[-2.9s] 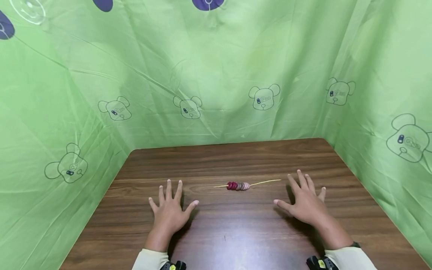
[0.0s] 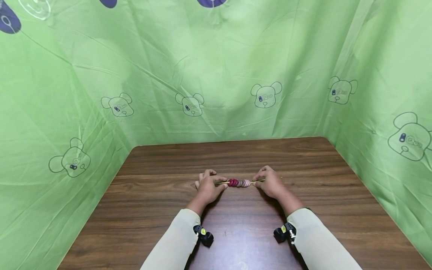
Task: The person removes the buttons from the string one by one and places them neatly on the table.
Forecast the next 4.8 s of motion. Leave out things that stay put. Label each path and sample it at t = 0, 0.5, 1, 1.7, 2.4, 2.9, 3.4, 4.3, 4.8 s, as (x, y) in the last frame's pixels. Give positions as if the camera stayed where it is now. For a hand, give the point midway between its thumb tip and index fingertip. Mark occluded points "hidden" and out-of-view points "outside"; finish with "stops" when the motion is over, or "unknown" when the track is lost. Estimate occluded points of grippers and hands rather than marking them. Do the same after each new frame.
dark red button: (230, 183) (230, 182) (231, 183) (233, 182) (236, 182) (239, 181) stops
right hand: (253, 184) (255, 184) (254, 178) (254, 178) (247, 180) (237, 184) stops

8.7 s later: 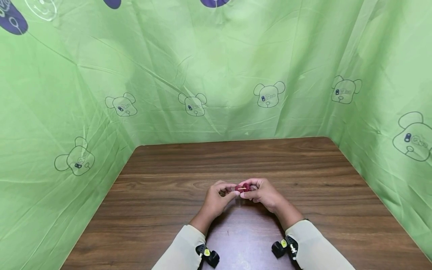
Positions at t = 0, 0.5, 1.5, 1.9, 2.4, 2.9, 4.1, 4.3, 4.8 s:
dark red button: (240, 189) (239, 188) (237, 189) (236, 189) (234, 188) (229, 185) (218, 181) stops
dark red button: (246, 186) (245, 185) (247, 182) (249, 180) (251, 179) (252, 178) (251, 182) stops
left hand: (237, 191) (237, 191) (237, 191) (236, 192) (234, 190) (229, 188) (218, 183) stops
right hand: (239, 193) (239, 192) (241, 189) (244, 189) (245, 187) (246, 187) (246, 191) stops

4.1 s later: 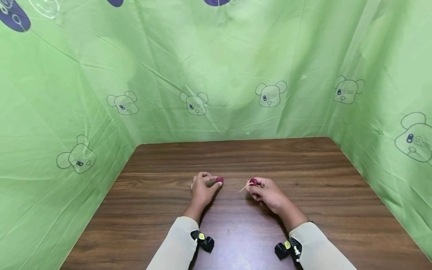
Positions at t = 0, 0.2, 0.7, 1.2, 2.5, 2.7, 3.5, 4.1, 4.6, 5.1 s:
dark red button: (252, 181) (253, 183) (253, 183) (252, 184) (248, 185) (246, 187) (243, 187) stops
left hand: (219, 182) (219, 181) (219, 182) (217, 181) (217, 180) (217, 179) (217, 178) (226, 183) (236, 189) (238, 190)

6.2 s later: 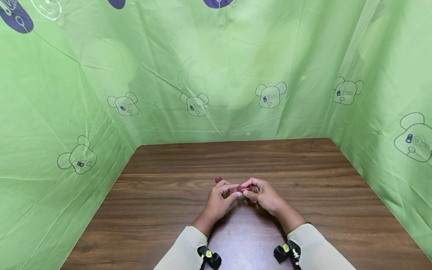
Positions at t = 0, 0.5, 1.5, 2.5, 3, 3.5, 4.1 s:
dark red button: (240, 189) (240, 189) (238, 188) (234, 185) (231, 183) stops
left hand: (240, 192) (240, 192) (238, 191) (234, 187) (230, 186) (230, 184) (230, 182)

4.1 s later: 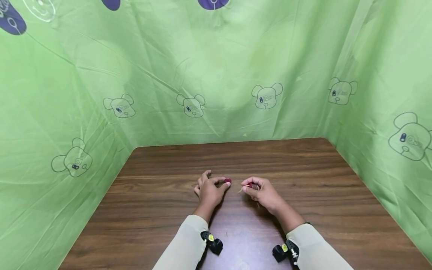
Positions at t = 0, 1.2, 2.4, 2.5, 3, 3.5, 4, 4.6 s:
dark red button: (250, 184) (248, 185) (245, 184) (245, 185) (244, 185) (244, 186) stops
left hand: (227, 183) (225, 181) (224, 179) (223, 179) (224, 181) (230, 186) (235, 189) (236, 191)

